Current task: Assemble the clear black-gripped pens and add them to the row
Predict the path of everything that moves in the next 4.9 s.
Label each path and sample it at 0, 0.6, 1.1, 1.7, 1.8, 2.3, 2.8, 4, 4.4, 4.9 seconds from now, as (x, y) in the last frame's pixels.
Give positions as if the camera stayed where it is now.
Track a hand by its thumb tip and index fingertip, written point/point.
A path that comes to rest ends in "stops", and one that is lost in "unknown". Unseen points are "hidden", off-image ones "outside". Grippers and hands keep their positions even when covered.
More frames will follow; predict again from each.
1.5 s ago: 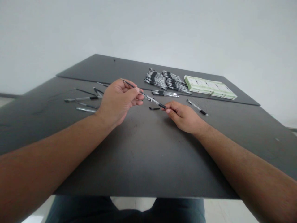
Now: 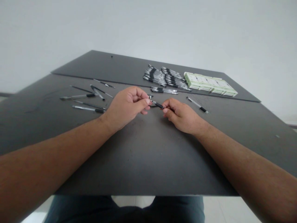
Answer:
clear pen barrel with black grip: (160, 105) (164, 101) (164, 100) (165, 99) (165, 99) (164, 99) (164, 99) (161, 106) (162, 104) (163, 102)
clear pen cap with black clip: (154, 107) (154, 107) (154, 106) (140, 103) stops
clear pen cap with black clip: hidden hidden hidden (138, 95) (138, 95) (138, 95) (139, 97) (146, 99) (142, 99) (138, 108)
left hand: (151, 101)/(147, 100) (149, 106)/(149, 103) (148, 111)/(153, 107) (133, 99)/(135, 93) (132, 97)/(134, 92) (134, 94)/(135, 94) (134, 97)/(134, 98) (140, 97)/(142, 96) (138, 98)/(138, 98) (134, 105)/(133, 106)
right hand: (164, 111)/(163, 111) (165, 107)/(165, 107) (165, 106)/(166, 106) (166, 106)/(166, 105) (166, 106)/(167, 105) (167, 106)/(166, 105) (166, 106)/(166, 105) (165, 110)/(162, 110) (166, 109)/(164, 108) (168, 107)/(165, 106)

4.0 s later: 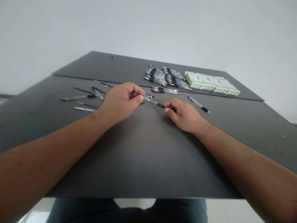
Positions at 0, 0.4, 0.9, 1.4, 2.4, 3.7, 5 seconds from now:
clear pen barrel with black grip: (161, 106) (163, 104) (164, 102) (165, 99) (163, 102) (157, 110) (156, 112)
clear pen cap with black clip: (147, 99) (142, 99) (139, 108) (137, 108) (137, 108) hidden hidden
small silver pen tip cone: hidden hidden hidden hidden (145, 96) (148, 109) (150, 110)
left hand: (141, 97)/(143, 96) (138, 98)/(139, 98) (134, 106)/(134, 106) (145, 95)/(147, 96) (142, 100)/(141, 99) (146, 109)/(147, 108) (146, 110)/(148, 110)
right hand: (166, 110)/(163, 110) (167, 109)/(165, 108) (169, 107)/(166, 106) (170, 105)/(167, 105) (168, 107)/(165, 106) (163, 114)/(159, 114) (160, 115)/(161, 116)

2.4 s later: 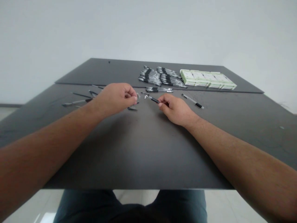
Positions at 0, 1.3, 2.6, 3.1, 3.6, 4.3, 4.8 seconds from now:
clear pen barrel with black grip: (155, 100) (150, 109) (149, 110) stops
small silver pen tip cone: (138, 97) (141, 108) stops
left hand: (134, 100)/(134, 99) (138, 109)/(140, 107) (138, 109)/(141, 109) stops
right hand: (160, 105)/(158, 105) (155, 112)/(153, 112) (152, 113)/(154, 114) stops

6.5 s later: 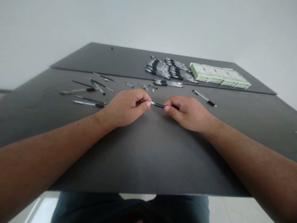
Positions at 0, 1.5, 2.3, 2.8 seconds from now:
small silver pen tip cone: (152, 103) (150, 100) (146, 100) hidden
left hand: (150, 104)/(148, 107) (148, 101)/(147, 104) (143, 102)/(142, 103) (133, 110)/(130, 111)

